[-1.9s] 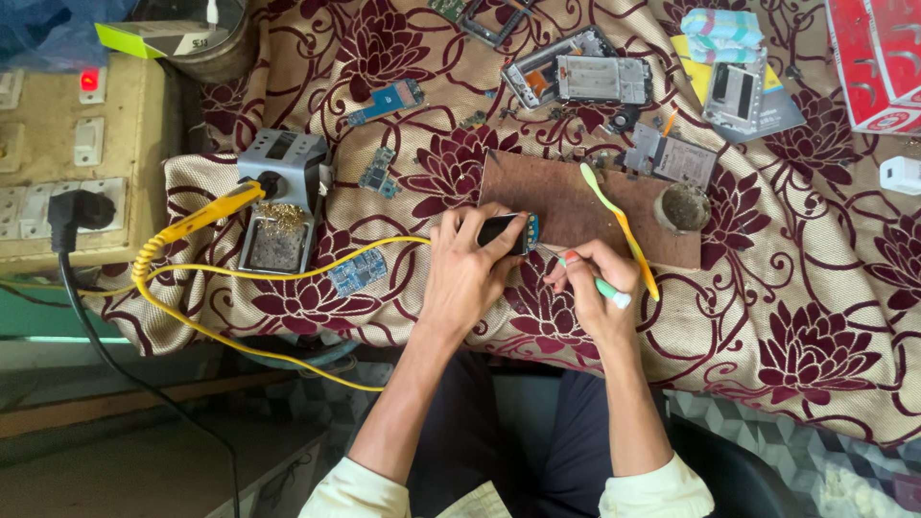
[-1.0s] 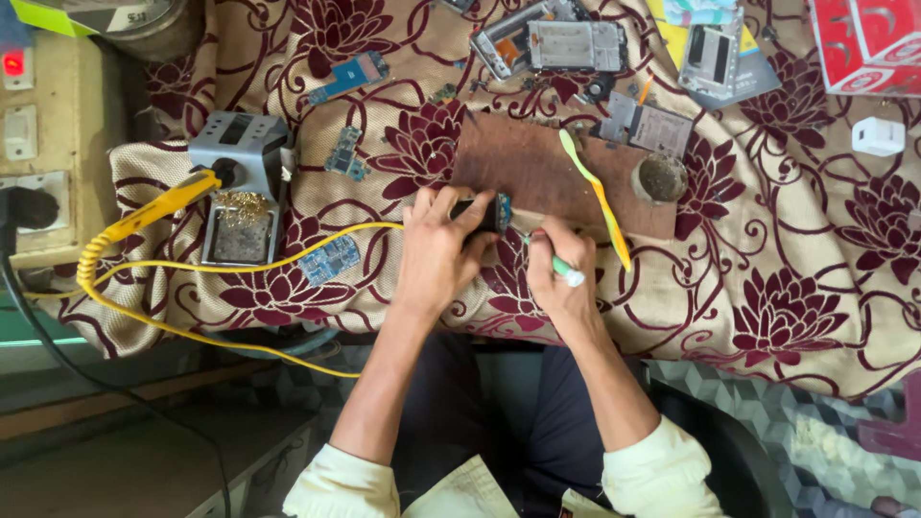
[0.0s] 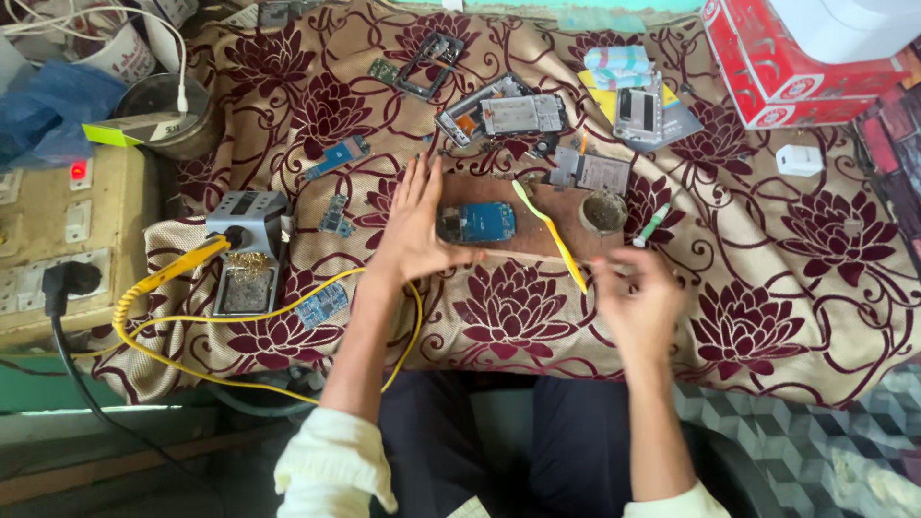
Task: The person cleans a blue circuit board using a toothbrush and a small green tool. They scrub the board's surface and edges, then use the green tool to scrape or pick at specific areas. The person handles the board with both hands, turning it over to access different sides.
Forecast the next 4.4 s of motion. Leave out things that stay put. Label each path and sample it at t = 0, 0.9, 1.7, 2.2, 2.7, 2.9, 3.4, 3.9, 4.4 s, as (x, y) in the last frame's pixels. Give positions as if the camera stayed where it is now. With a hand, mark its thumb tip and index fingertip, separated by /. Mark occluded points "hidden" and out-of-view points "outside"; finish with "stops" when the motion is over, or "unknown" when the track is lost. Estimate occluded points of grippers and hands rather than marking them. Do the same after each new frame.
blue circuit board with screen: (478, 222) (474, 235) (474, 236) (463, 234) (466, 239) stops
yellow-green toothbrush: (553, 232) (477, 265) (495, 268) (519, 238) (535, 211) (535, 209) (537, 209) stops
left hand: (474, 255)/(436, 158) (469, 272)/(445, 225) (465, 276)/(443, 228) (464, 274)/(434, 225) (463, 270)/(446, 222) (462, 272)/(444, 222) (461, 272)/(442, 220) (463, 271)/(445, 220) (434, 257)/(428, 213)
right hand: (602, 265)/(618, 255) (497, 303)/(480, 281) (525, 311)/(512, 299) (533, 279)/(527, 247) (512, 244)/(523, 238) (510, 236)/(510, 224) stops

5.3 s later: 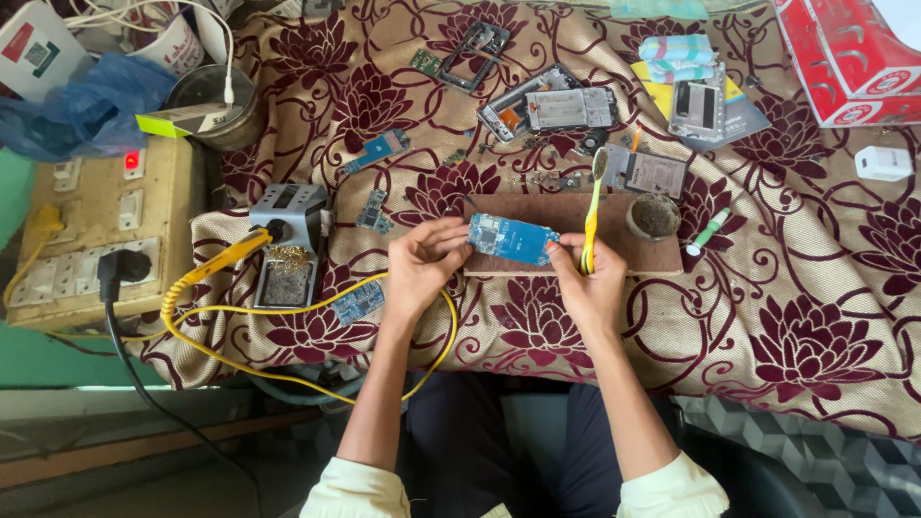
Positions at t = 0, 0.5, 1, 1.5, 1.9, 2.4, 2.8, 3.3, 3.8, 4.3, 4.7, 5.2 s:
yellow-green toothbrush: (591, 217) (585, 216) (587, 216) (587, 217) (585, 215) (572, 219) (569, 221) (566, 224) (576, 216) stops

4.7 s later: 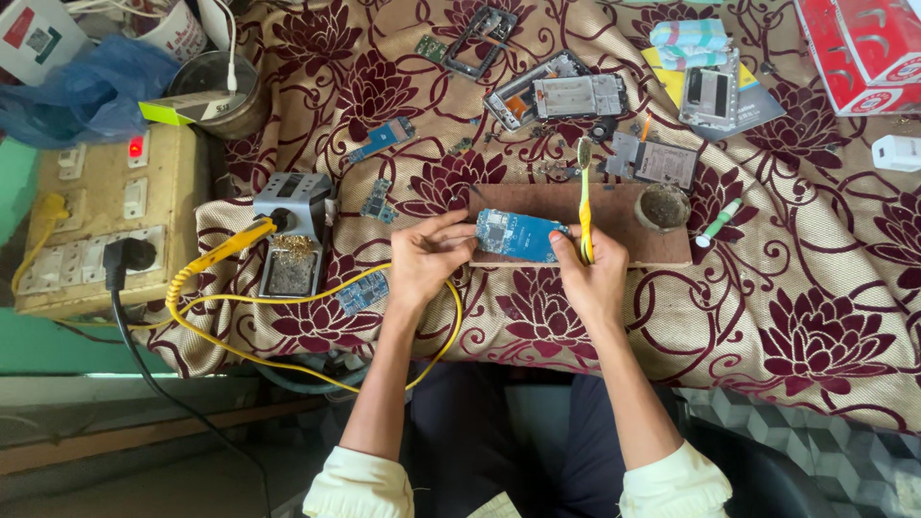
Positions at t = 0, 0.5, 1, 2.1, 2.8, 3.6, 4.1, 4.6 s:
yellow-green toothbrush: (584, 206) (588, 204) (599, 201) (609, 200) (571, 206) (528, 262) (511, 252) (526, 246)
left hand: (471, 244)/(466, 212) (481, 243)/(476, 210) (476, 235)/(474, 222) (512, 248)/(478, 185) (485, 221)/(466, 226) (506, 263)/(475, 220) stops
right hand: (556, 234)/(560, 235) (557, 235)/(562, 230) (577, 229)/(567, 223) (586, 242)/(587, 228) (597, 236)/(601, 229) (553, 303)/(539, 268) (524, 288)/(521, 270) (541, 294)/(535, 270)

